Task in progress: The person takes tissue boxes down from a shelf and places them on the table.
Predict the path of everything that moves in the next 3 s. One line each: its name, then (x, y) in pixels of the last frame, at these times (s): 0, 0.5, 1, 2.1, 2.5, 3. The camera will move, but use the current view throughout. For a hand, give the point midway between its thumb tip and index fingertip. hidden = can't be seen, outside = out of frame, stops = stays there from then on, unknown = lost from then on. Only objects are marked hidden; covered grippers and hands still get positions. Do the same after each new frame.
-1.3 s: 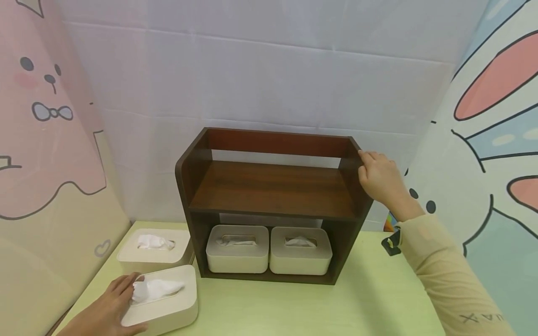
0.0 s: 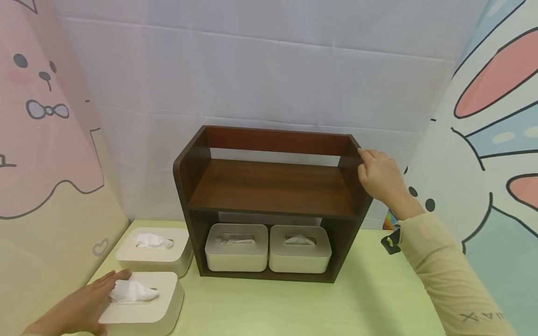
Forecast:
left hand: (117, 305) (124, 294) (150, 277) (214, 270) (228, 261) (235, 245)

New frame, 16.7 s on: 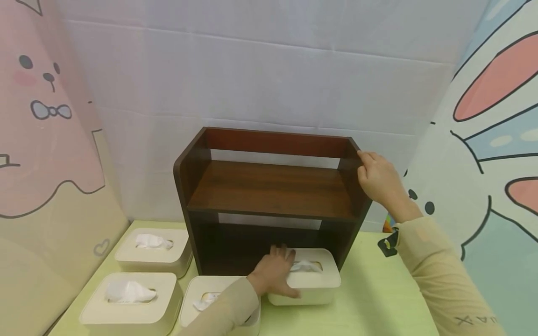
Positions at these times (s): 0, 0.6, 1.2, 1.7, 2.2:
cream tissue box: hidden (308, 289) (310, 301) (312, 305) (312, 308)

